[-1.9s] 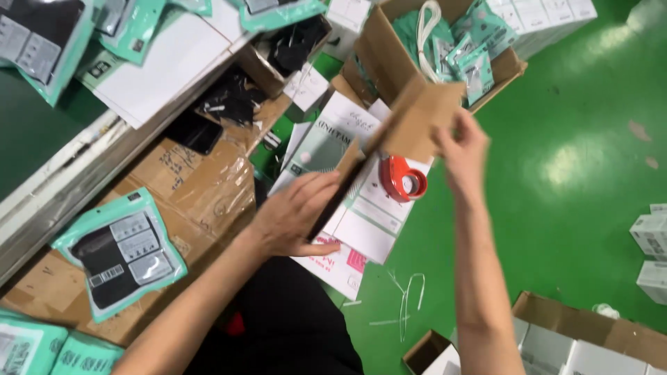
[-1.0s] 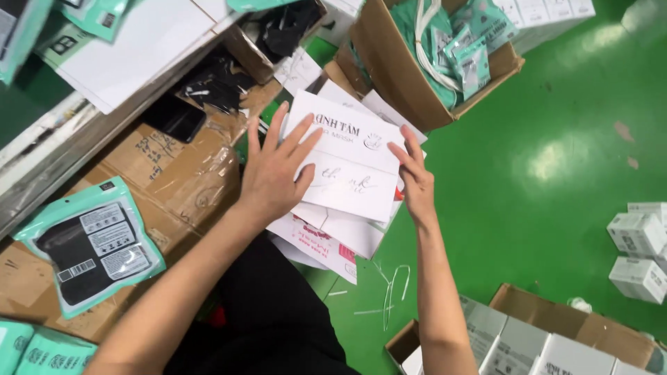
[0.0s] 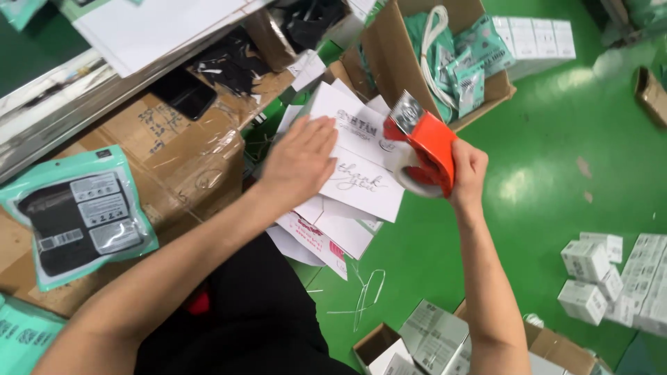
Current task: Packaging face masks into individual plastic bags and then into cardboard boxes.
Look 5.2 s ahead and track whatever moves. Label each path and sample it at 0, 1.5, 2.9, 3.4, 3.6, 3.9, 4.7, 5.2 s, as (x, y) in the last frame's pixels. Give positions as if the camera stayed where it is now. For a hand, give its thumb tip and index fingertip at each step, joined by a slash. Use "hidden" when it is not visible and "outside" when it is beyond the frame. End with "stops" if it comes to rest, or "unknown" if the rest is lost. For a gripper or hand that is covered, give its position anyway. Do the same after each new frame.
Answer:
white cardboard box: (352, 154) (368, 171) (364, 143) (353, 153) (369, 159) stops
red tape dispenser: (422, 148) (493, 225) hidden hidden hidden hidden hidden hidden
stack of black masks: hidden hidden outside outside outside outside (154, 160) (154, 242)
left hand: (335, 159)/(333, 129) (332, 178)/(345, 105) (276, 151)/(268, 131) (288, 240)/(296, 212) outside outside (28, 228)/(11, 196) (70, 345)/(31, 315)
right hand: (457, 143)/(444, 161) (502, 231)/(498, 230) (391, 214)/(407, 199) (377, 214)/(381, 199) unknown

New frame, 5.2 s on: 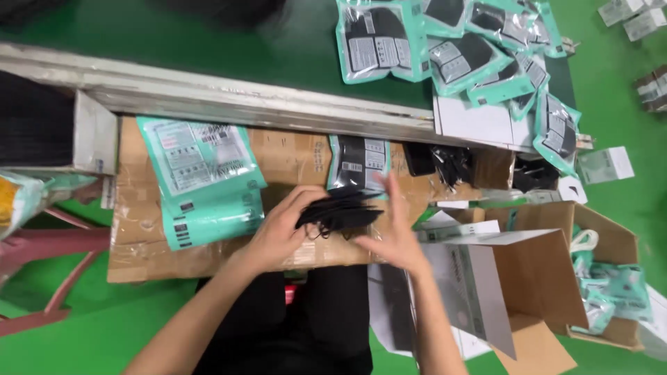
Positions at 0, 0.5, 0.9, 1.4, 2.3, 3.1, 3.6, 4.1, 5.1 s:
stack of black masks: (339, 211) (344, 213) (363, 200) (303, 197) (314, 202) (312, 206) (326, 222) (333, 217) (334, 146)
teal zip bag: (198, 156) (198, 156) (198, 156) (225, 154) (284, 155) (330, 199) (345, 206) (346, 193) (353, 122)
bunch of teal mask packs: (380, 40) (380, 40) (380, 40) (380, 40) (380, 40) (380, 40) (380, 40) (380, 40) (387, 96)
left hand: (309, 225)/(323, 194) (331, 241)/(323, 174) (237, 204)/(243, 195) (250, 197)/(251, 187) (287, 211)/(278, 188) (302, 190)/(303, 181) (322, 190)/(324, 180) (336, 181)/(338, 177) (354, 106)/(358, 91)
right hand: (358, 233)/(390, 170) (323, 235)/(362, 187) (365, 207)/(363, 194) (291, 187)/(286, 184) (320, 195)/(343, 177) (375, 204)/(391, 192) (378, 192)/(378, 186) (362, 189)/(364, 188) (455, 41)/outside

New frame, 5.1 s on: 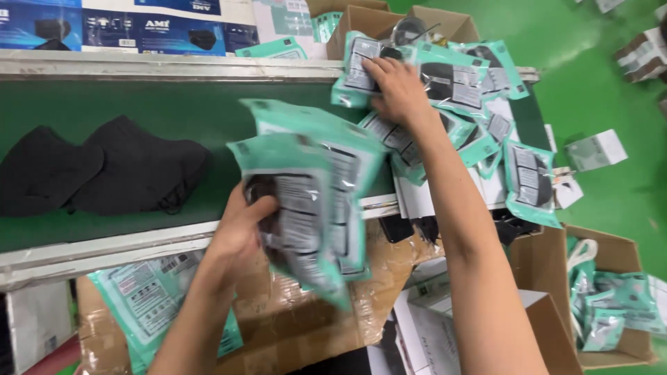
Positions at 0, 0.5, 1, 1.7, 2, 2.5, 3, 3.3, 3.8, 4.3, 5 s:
white cardboard box: (490, 333) (490, 333) (490, 333) (434, 326) (479, 355) (437, 338) (437, 338) (437, 338) (437, 338) (437, 338) (461, 343)
bunch of teal mask packs: (318, 187) (300, 267) (297, 299) outside (463, 337) (467, 366) (467, 366) (467, 366) (467, 366) (467, 366) hidden
bunch of teal mask packs: (443, 99) (443, 99) (443, 99) (443, 99) (443, 99) (403, 115) (432, 105) (410, 137) (364, 185) (388, 315) (467, 345)
left hand: (286, 206)/(288, 183) (280, 272)/(276, 256) (288, 325)/(265, 271) outside outside (369, 128)/(389, 82) (392, 135)/(375, 91) (360, 160)/(347, 135) (298, 208)/(303, 187) (365, 347)/(363, 321) outside
right hand: (379, 99)/(366, 61) (334, 291)/(334, 268) (307, 327)/(337, 266) outside (455, 329)/(452, 320) (509, 229)/(506, 231) (476, 80)/(481, 80) (477, 120)/(476, 112) (409, 193)/(445, 142) (385, 347)/(401, 302) (465, 342)/(465, 323)

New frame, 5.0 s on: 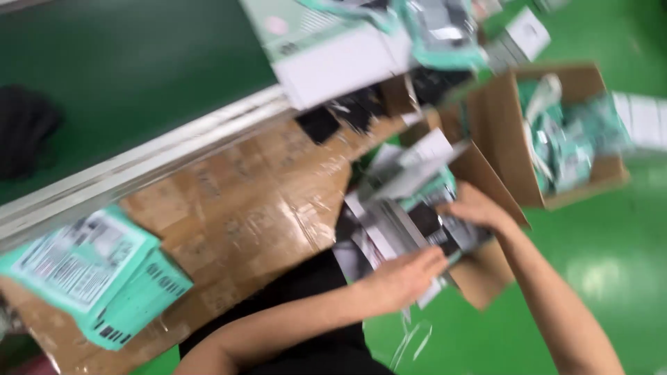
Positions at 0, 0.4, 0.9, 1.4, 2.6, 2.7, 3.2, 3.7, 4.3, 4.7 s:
white cardboard box: (438, 214) (447, 217) (458, 209) stops
bunch of teal mask packs: (443, 214) (456, 218) (460, 202) (462, 216) stops
stack of black masks: (26, 127) (26, 127) outside (69, 277) (206, 250) (213, 235) (194, 236) (88, 327) outside (101, 318)
teal zip bag: (81, 258) (81, 258) (81, 258) (81, 258) (81, 258) (81, 258) (81, 258) (17, 303) (18, 350) (85, 264)
left hand: (420, 285)/(443, 263) (425, 285)/(437, 263) (76, 155)/outside (190, 253)/(212, 220) (219, 226)/(216, 221) (227, 226)/(229, 219) (211, 242)/(188, 220) (119, 290)/(115, 277) (105, 351)/(57, 355) (172, 280)/(171, 272)
right hand: (439, 211)/(440, 195) (461, 202)/(454, 199) (452, 192)/(452, 181) (232, 235)/(181, 172) (279, 228)/(270, 182) (266, 219)/(264, 202) (273, 194)/(276, 174) (163, 254)/(166, 231) (185, 281)/(187, 258) (229, 276)/(233, 278)

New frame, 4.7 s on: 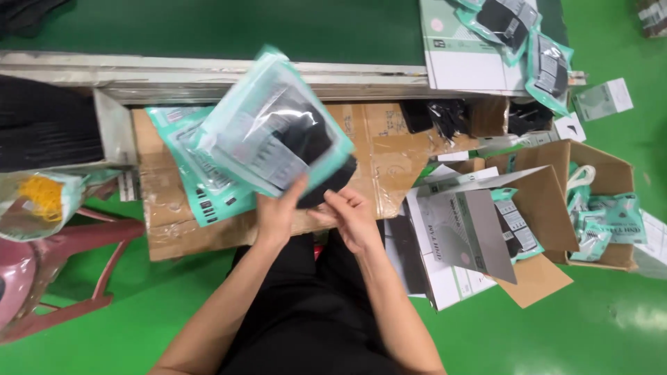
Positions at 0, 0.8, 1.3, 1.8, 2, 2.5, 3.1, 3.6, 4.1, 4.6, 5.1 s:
white cardboard box: (500, 229) (500, 229) (500, 229) (500, 229) (500, 229) (500, 229) (483, 226) (526, 231) (507, 238) (478, 235) (488, 216)
stack of black masks: (311, 156) (381, 163) (373, 162) (356, 136) (351, 125) (372, 170) hidden hidden hidden hidden hidden
teal zip bag: (273, 127) (387, 155) (376, 158) (354, 134) (349, 124) (370, 170) (491, 231) (498, 231) (500, 238) (500, 238) hidden
teal pack of black masks: outside outside outside outside outside (382, 147) (492, 220) hidden hidden hidden hidden
left hand: (298, 176)/(294, 172) (360, 136)/(362, 132) (366, 129)/(365, 125) (360, 145)/(345, 120) (347, 130)/(345, 109) (367, 174)/(357, 129) (466, 256)/(469, 255) (500, 216)/(537, 209) (492, 268)/(512, 254) (460, 230)/(478, 228) (465, 217)/(484, 189)
right hand: (331, 196)/(329, 200) (430, 147)/(429, 142) (402, 145)/(405, 151) outside outside (388, 178)/(409, 149) (516, 224)/(527, 209) (476, 257)/(479, 235) (503, 289)/(495, 272) (483, 238)/(486, 227) (487, 176)/(486, 173)

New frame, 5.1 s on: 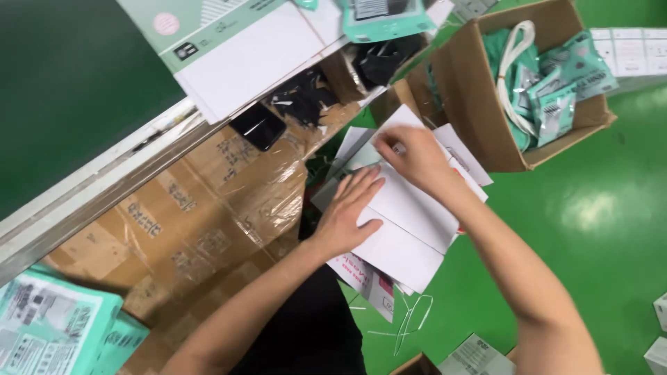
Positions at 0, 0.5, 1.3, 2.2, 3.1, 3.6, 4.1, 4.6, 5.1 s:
white cardboard box: (394, 227) (383, 225) (406, 224) (379, 215) (383, 216) (407, 223) (429, 221) (583, 112) hidden
red tape dispenser: (462, 227) (462, 227) (448, 196) (452, 249) (414, 225) (492, 286) (469, 227) (487, 230) (448, 226)
black fabric scrap: hidden hidden (383, 211) (383, 211) (383, 211) (383, 211) (383, 211) (564, 73) hidden
left hand: (380, 223)/(383, 179) (377, 212)/(378, 187) (369, 204)/(382, 187) (424, 223)/(413, 235) (388, 234)/(371, 164) (416, 243)/(423, 204) (419, 229)/(425, 193) (478, 135)/(482, 88) (390, 158)/(378, 145)
right hand: (381, 155)/(381, 147) (330, 114)/(328, 108) (437, 211)/(451, 204) (482, 254)/(466, 250) (438, 222)/(436, 228) (502, 285)/(506, 283) (446, 242)/(463, 237) (530, 189)/(563, 172) (428, 235)/(455, 233)

